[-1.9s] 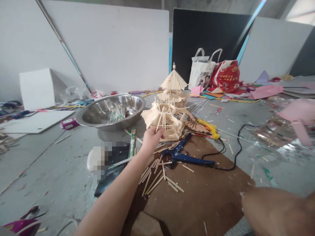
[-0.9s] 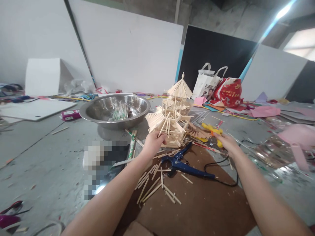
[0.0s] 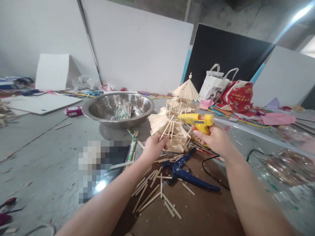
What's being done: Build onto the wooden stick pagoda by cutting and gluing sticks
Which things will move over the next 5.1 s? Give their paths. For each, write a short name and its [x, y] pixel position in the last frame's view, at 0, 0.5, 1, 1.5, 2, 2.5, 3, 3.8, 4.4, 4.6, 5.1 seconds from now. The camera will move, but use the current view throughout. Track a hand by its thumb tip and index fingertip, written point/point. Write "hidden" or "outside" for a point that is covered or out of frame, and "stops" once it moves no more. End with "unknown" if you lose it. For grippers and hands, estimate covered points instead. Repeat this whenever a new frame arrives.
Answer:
yellow hot glue gun: [199, 121] [194, 124] [192, 125] [193, 125] [194, 125] [193, 129] [191, 133] [194, 132] [193, 126] stops
left hand: [168, 138]/[166, 148] [167, 138]/[166, 148] [168, 137]/[166, 148] [168, 137]/[166, 148] [169, 138]/[166, 148] [168, 138]/[167, 147] [169, 137]/[167, 147] [170, 138]/[167, 148] [171, 138]/[168, 147] [172, 137]/[168, 147] [172, 137]/[171, 142]
right hand: [196, 131]/[194, 127] [192, 132]/[192, 129] [190, 133]/[190, 129] [190, 133]/[190, 129] [192, 133]/[193, 131] [193, 138]/[191, 135] [192, 143]/[191, 139] [193, 141]/[193, 139] [191, 134]/[190, 128] stops

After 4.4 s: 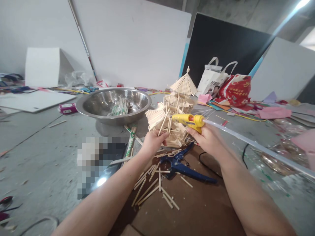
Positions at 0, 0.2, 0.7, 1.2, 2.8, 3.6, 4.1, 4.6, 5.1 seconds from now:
yellow hot glue gun: [190, 121] [189, 121] [189, 121] [202, 115] [219, 112] [216, 113] [212, 113] [207, 116] [197, 121]
thin wooden stick: [163, 123] [164, 123] [163, 122] [167, 114] hidden hidden hidden hidden hidden
thin wooden stick: hidden hidden hidden hidden hidden hidden [173, 148] [180, 142] [184, 144]
left hand: [169, 133]/[166, 143] [169, 133]/[166, 143] [170, 133]/[168, 138] [162, 126]/[164, 136] [156, 177]/[156, 178] [161, 153]/[163, 155] [173, 146]/[169, 146] [183, 146]/[183, 147] [187, 148]/[185, 151]
right hand: [189, 129]/[187, 123] [188, 129]/[187, 123] [188, 128]/[187, 122] [198, 124]/[198, 122] [214, 123]/[214, 129] [211, 123]/[213, 126] [209, 123]/[209, 123] [196, 130]/[194, 124] [188, 138]/[187, 129]

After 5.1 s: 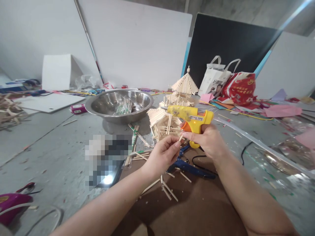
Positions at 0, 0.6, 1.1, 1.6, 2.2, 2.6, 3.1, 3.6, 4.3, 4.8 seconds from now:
yellow hot glue gun: [193, 117] [200, 112] [196, 116] [193, 119] [191, 119] [191, 119] [193, 118] [195, 120] [191, 124] [195, 120]
thin wooden stick: [180, 139] [180, 135] [169, 130] [170, 129] [170, 129] [170, 129] [170, 129] [172, 129] [169, 130] [171, 128]
left hand: [183, 143]/[182, 146] [180, 144]/[179, 153] [172, 140]/[172, 144] [172, 141]/[172, 147] [172, 141]/[173, 147] [172, 141]/[172, 147] [172, 141]/[172, 148] [174, 142]/[172, 149] [173, 140]/[170, 149] [175, 140]/[173, 146]
right hand: [184, 134]/[184, 126] [191, 124]/[191, 120] [191, 124]/[194, 126] [189, 126]/[191, 124] [187, 126]/[189, 124] [187, 126]/[189, 125] [189, 126]/[191, 123] [192, 128]/[192, 126] [189, 133]/[187, 129] [191, 128]/[191, 125]

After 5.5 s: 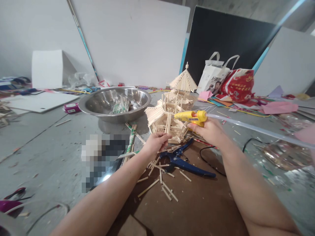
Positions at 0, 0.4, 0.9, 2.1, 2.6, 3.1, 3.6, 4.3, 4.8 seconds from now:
yellow hot glue gun: [193, 117] [192, 116] [191, 116] [193, 116] [197, 115] [200, 114] [201, 114] [204, 111] [205, 111]
left hand: [172, 135]/[170, 139] [173, 134]/[170, 139] [173, 135]/[171, 138] [173, 134]/[170, 138] [154, 163]/[157, 163] [151, 158]/[152, 161] [147, 156]/[150, 160] [154, 151]/[152, 158] [163, 143]/[158, 150]
right hand: [189, 125]/[190, 122] [188, 124]/[190, 121] [188, 125]/[189, 122] [189, 124]/[190, 122] [192, 124]/[193, 120] [195, 124]/[194, 118] [197, 123]/[197, 119] [198, 120]/[202, 122] [199, 119]/[201, 120]

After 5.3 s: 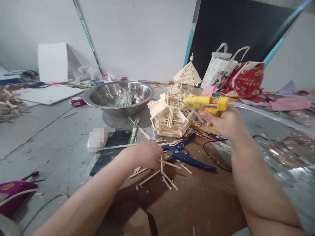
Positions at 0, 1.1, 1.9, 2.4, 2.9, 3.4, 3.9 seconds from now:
yellow hot glue gun: [208, 104] [211, 103] [209, 104] [208, 104] [209, 104] [221, 117] [214, 127]
thin wooden stick: hidden [153, 111] [162, 123] [161, 118] [161, 119] [173, 137] [168, 140]
left hand: [158, 165]/[157, 164] [165, 124]/[162, 123] [163, 128]/[164, 131] [164, 123]/[166, 132] [164, 124]/[165, 136] [168, 141]/[159, 147] [165, 141]/[157, 147]
right hand: [201, 113]/[204, 116] [203, 113]/[204, 111] [202, 114]/[202, 112] [201, 114]/[201, 111] [202, 114]/[203, 111] [216, 117]/[220, 122] [216, 120]/[220, 128]

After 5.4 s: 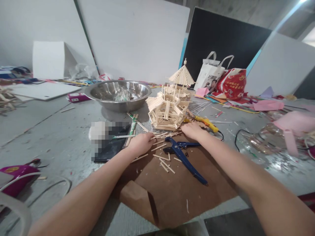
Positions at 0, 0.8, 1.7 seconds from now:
thin wooden stick: hidden [178, 130] [168, 116]
left hand: [154, 140]/[153, 140] [156, 135]/[154, 140] [169, 125]/[167, 132]
right hand: [185, 130]/[183, 131] [178, 132]/[176, 133] [172, 119]/[172, 123]

